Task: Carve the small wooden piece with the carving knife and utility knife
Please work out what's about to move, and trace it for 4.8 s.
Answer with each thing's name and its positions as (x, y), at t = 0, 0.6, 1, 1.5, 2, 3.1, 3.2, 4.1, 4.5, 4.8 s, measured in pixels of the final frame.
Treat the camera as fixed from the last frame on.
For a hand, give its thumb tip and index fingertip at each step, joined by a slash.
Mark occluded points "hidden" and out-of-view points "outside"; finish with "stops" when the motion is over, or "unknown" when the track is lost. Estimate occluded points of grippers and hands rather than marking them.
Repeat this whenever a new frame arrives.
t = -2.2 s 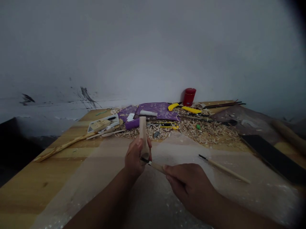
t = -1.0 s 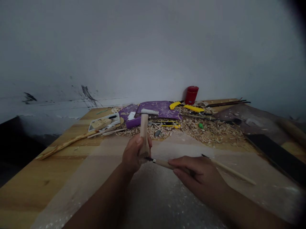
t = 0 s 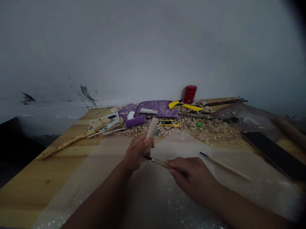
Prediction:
small wooden spoon-shaped piece: (150, 138) (145, 133) (150, 135) (148, 136) (146, 135) (165, 143) (165, 151) (158, 148) (154, 138) (154, 137)
wooden-handled carving knife: (164, 165) (168, 156) (167, 159) (163, 161) (164, 156) (185, 131) (185, 131) (179, 142) (180, 139) (175, 143)
left hand: (149, 138)/(154, 148) (142, 130)/(150, 138) (150, 136)/(154, 145) (146, 133)/(153, 142) (145, 131)/(152, 141) (166, 151)/(160, 154) (167, 158)/(162, 155) (166, 158)/(169, 149) (160, 140)/(157, 148) (160, 139)/(156, 146)
right hand: (173, 170)/(165, 169) (176, 159)/(170, 156) (176, 163)/(168, 161) (173, 168)/(165, 165) (176, 162)/(168, 161) (182, 139)/(180, 129) (178, 142)/(176, 131) (175, 141)/(173, 146) (185, 144)/(181, 143) (182, 148)/(173, 142)

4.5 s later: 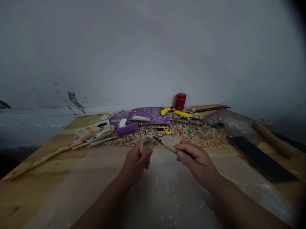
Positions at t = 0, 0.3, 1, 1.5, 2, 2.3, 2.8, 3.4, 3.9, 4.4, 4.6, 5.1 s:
wooden-handled carving knife: (171, 148) (167, 153) (165, 156) (162, 154) (168, 153) (163, 155) (170, 151) (167, 155) (161, 154) (170, 149) (166, 155) (167, 158)
left hand: (151, 150)/(149, 159) (151, 149)/(148, 156) (156, 153)/(152, 155) (155, 151)/(152, 155) (156, 155)/(153, 153) (156, 153)/(153, 151) (152, 151)/(151, 150) (153, 154)/(150, 157) (154, 151)/(151, 154) (153, 152)/(151, 153) (156, 155)/(152, 156) (157, 153)/(153, 155)
right hand: (176, 154)/(172, 152) (174, 157)/(165, 152) (171, 161)/(162, 155) (168, 162)/(161, 153) (173, 158)/(167, 155) (169, 163)/(163, 156) (174, 154)/(169, 150) (174, 159)/(163, 153) (169, 162)/(160, 153) (176, 155)/(169, 149) (174, 159)/(165, 154) (172, 164)/(163, 158)

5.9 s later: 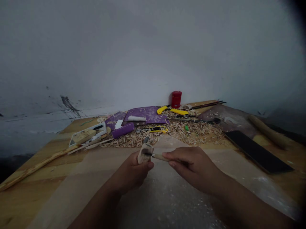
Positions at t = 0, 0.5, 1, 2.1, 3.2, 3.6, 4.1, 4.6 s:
small wooden spoon-shaped piece: (144, 155) (143, 153) (141, 150) (144, 151) (143, 149) (143, 149) (141, 148) (142, 151)
wooden-handled carving knife: (164, 158) (160, 160) (155, 160) (163, 156) (163, 156) (161, 159) (156, 156) (164, 155)
left hand: (154, 163)/(146, 164) (157, 157)/(149, 161) (155, 153)/(150, 156) (156, 157)/(149, 162) (147, 154)/(145, 158) (147, 154)/(146, 154) (149, 152)/(145, 156) (149, 156)/(144, 158)
right hand: (172, 163)/(162, 160) (167, 169)/(157, 160) (162, 170)/(153, 160) (166, 159)/(158, 157) (170, 159)/(158, 153) (167, 164)/(157, 155) (162, 164)/(153, 153) (169, 159)/(159, 155)

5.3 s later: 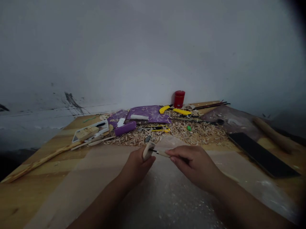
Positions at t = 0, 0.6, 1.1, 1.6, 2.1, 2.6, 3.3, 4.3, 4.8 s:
small wooden spoon-shaped piece: (148, 152) (145, 146) (143, 146) (133, 145) (135, 147) (136, 147) (133, 137) (118, 142) (140, 145)
wooden-handled carving knife: (169, 156) (162, 156) (158, 154) (164, 157) (169, 146) (193, 126) (193, 164) (161, 150) (166, 141)
left hand: (153, 157)/(151, 158) (150, 150)/(149, 151) (152, 147)/(149, 154) (140, 144)/(141, 151) (134, 139)/(142, 140) (139, 139)/(141, 144) (134, 130)/(139, 132) (115, 132)/(123, 135) (147, 149)/(145, 148)
right hand: (173, 158)/(164, 156) (167, 162)/(159, 155) (164, 162)/(157, 152) (166, 163)/(160, 153) (167, 149)/(166, 147) (186, 125)/(188, 129) (192, 176)/(189, 187) (155, 144)/(156, 150) (163, 146)/(157, 134)

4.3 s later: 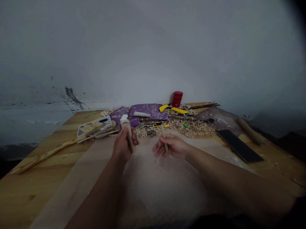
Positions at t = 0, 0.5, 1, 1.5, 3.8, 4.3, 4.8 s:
small wooden spoon-shaped piece: (129, 135) (148, 138) (148, 140) (149, 142) (152, 144) (149, 141) hidden
wooden-handled carving knife: (165, 142) (170, 135) (166, 142) (167, 145) (169, 146) (163, 147) (160, 146)
left hand: (126, 127)/(132, 130) (154, 142)/(152, 141) (154, 144)/(151, 145) (154, 145)/(153, 144) (159, 149)/(155, 150) (156, 144)/(153, 144) unknown
right hand: (160, 137)/(160, 143) (168, 138)/(163, 129) (170, 144)/(161, 138) (171, 149)/(161, 142) (172, 148)/(162, 146) (168, 153)/(158, 143) (165, 151)/(157, 142)

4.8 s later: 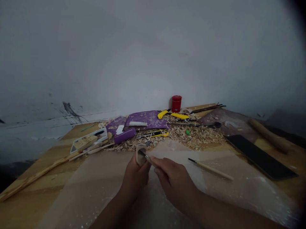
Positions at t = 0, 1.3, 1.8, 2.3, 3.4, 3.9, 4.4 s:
wooden-handled carving knife: (154, 163) (165, 163) (160, 164) (154, 162) (160, 161) (161, 163) (158, 162)
right hand: (159, 170)/(149, 159) (173, 166)/(168, 170) (166, 169)/(157, 162) (161, 171)/(153, 161) (168, 166)/(158, 159) (168, 168)/(158, 160) (162, 170)/(155, 161)

